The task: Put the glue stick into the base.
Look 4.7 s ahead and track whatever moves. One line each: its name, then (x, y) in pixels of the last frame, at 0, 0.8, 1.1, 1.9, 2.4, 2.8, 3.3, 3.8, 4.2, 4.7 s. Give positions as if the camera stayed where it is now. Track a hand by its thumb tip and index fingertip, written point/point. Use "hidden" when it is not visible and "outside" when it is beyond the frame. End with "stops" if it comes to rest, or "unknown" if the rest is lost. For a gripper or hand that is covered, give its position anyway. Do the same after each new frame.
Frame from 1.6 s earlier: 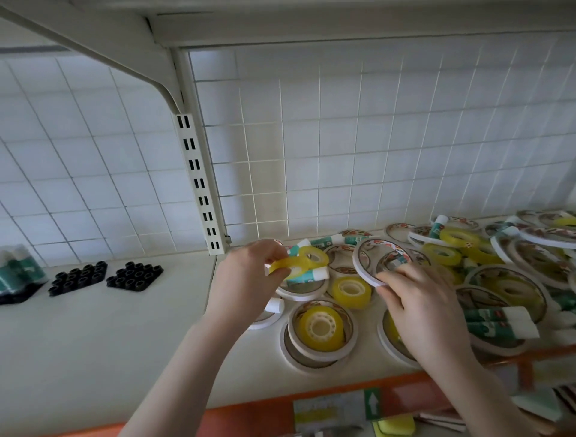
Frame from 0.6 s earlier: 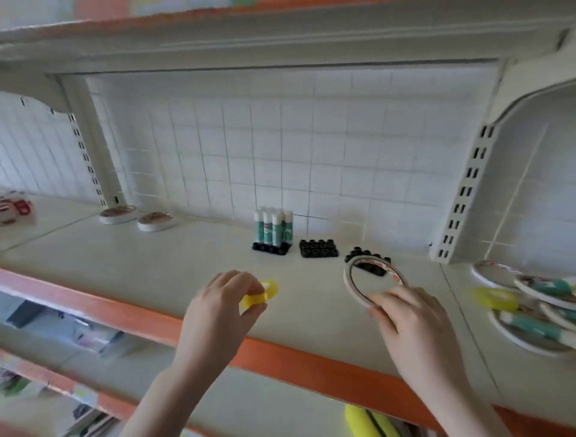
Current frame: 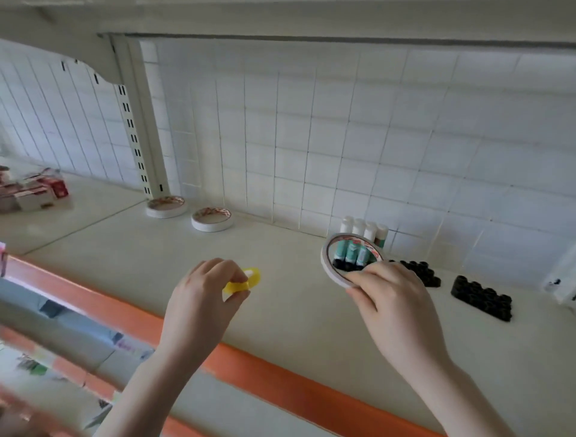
thin yellow tape roll: (241, 281) (101, 220) (92, 223) (95, 223) (97, 223) (127, 210) (220, 217) (256, 233) (260, 236) (255, 236)
white double-sided tape roll: (353, 260) (182, 197) (161, 197) (164, 202) stops
left hand: (243, 301)/(240, 289) (101, 236)/(92, 222) (94, 237)/(84, 224) (96, 237)/(85, 222) (97, 237)/(86, 224) (127, 222)/(116, 211) (221, 220)/(222, 211) (256, 238)/(259, 229) (256, 240)/(262, 238) (251, 239)/(261, 232)
right hand: (355, 289)/(352, 285) (178, 206)/(179, 212) (156, 201)/(161, 206) (161, 209)/(160, 212) (163, 209)/(164, 206) (221, 214)/(216, 210) (294, 265)/(291, 260) (299, 256)/(299, 260) (303, 259)/(299, 262) (308, 255)/(306, 256)

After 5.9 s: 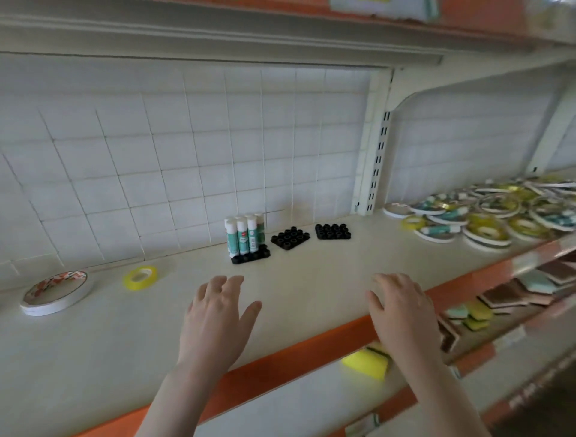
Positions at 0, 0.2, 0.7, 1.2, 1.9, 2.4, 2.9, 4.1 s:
thin yellow tape roll: hidden (445, 205) (445, 205) (445, 205) (441, 202) (451, 199) (471, 204) (389, 262)
thin yellow tape roll: (413, 223) (413, 223) (413, 223) (413, 223) (413, 223) (413, 222) (405, 224) (321, 294)
left hand: (261, 293)/(242, 266) (346, 273)/(324, 249) (465, 240)/(439, 221) (452, 211)/(434, 197) (427, 212)/(405, 202) (426, 213)/(406, 210) (421, 219)/(399, 217) (344, 287)/(311, 263)
right hand: (370, 290)/(375, 280) (444, 289)/(449, 275) (540, 258)/(543, 247) (508, 219)/(508, 210) (438, 200)/(433, 194) (445, 201)/(442, 191) (461, 208)/(455, 190) (368, 274)/(360, 245)

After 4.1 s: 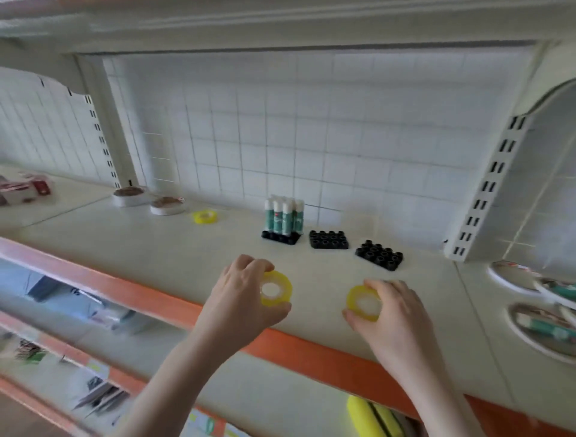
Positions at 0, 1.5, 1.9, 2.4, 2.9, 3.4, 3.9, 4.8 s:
thin yellow tape roll: (364, 303) (203, 209) (210, 214) stops
thin yellow tape roll: (274, 288) (142, 219) (139, 217) (140, 214) (153, 203) (200, 204) stops
left hand: (292, 295)/(276, 254) (150, 219)/(155, 200) (149, 218)/(154, 196) (150, 217)/(156, 197) (163, 207)/(168, 189) (207, 209)/(210, 193) (211, 212)/(214, 198) (209, 216)/(211, 203)
right hand: (342, 304)/(360, 272) (188, 215)/(204, 199) (197, 221)/(210, 203) (196, 225)/(210, 202) (223, 229)/(231, 208) (226, 233)/(233, 224) (226, 231)/(232, 232) (227, 230)/(233, 232)

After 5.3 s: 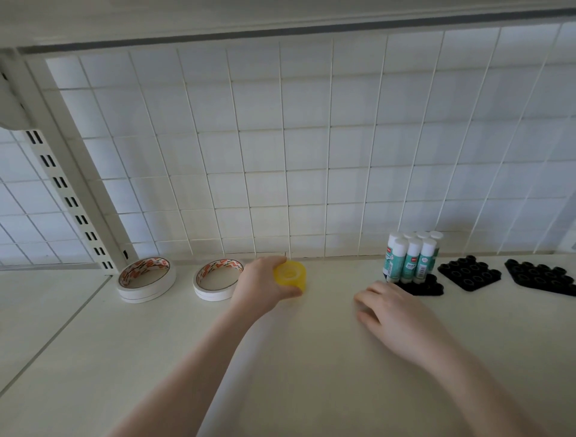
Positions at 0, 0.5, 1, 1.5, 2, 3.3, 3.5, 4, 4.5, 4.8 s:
left hand: (301, 290)/(286, 255) (303, 295)/(288, 255) (339, 310)/(318, 260) (536, 392)/(498, 323) outside outside outside outside outside outside
right hand: (355, 304)/(355, 303) (386, 315)/(385, 303) (478, 334)/(472, 317) outside outside outside outside outside outside outside

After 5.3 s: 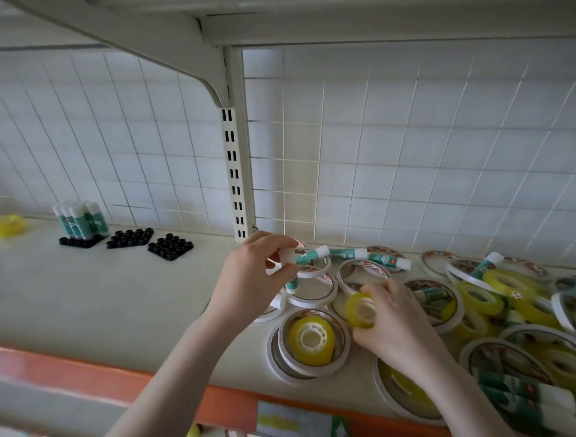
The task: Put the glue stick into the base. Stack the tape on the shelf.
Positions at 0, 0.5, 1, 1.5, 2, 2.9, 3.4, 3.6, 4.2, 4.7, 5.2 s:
green and white glue stick: (290, 271) (245, 279) (28, 288) outside (59, 213) (91, 225) (88, 229) (82, 226) (62, 217) stops
yellow tape roll with white core: (363, 311) (337, 301) (154, 303) (76, 273) (95, 237) (110, 236) (107, 237) (105, 238) (65, 230) outside (21, 229)
left hand: (294, 266)/(300, 244) (250, 278)/(249, 259) (18, 284)/outside outside (44, 202)/(44, 193) (88, 214)/(93, 203) (76, 212)/(88, 211) (88, 221)/(89, 215) (15, 221)/(32, 213) outside outside
right hand: (348, 316)/(353, 274) (318, 312)/(331, 269) (129, 319)/(151, 275) (59, 280)/(81, 251) (86, 238)/(105, 224) (107, 238)/(129, 218) (108, 239)/(128, 220) (106, 241)/(127, 221) (75, 233)/(94, 216) (13, 233)/(29, 226) (34, 235)/(55, 226)

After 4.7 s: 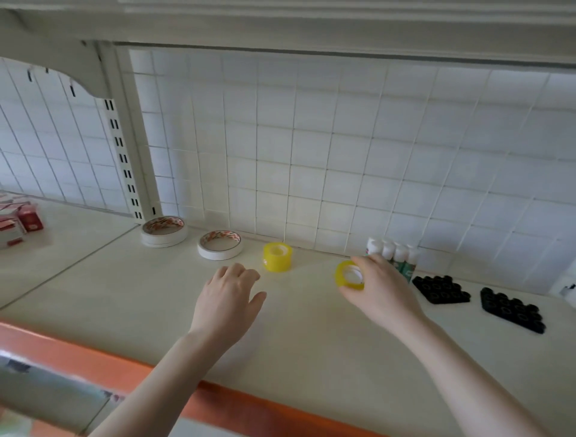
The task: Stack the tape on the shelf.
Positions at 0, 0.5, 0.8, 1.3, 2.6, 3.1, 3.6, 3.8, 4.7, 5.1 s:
yellow tape roll with white core: (351, 276) (322, 268) (321, 267) (318, 271) hidden hidden hidden hidden hidden hidden
left hand: (266, 284)/(260, 266) (259, 286)/(255, 276) (258, 284)/(256, 274) (273, 294)/(267, 258) outside outside outside outside outside outside
right hand: (342, 279)/(351, 268) (317, 273)/(327, 261) (317, 272)/(330, 255) (375, 309)/(392, 280) outside outside outside outside outside outside

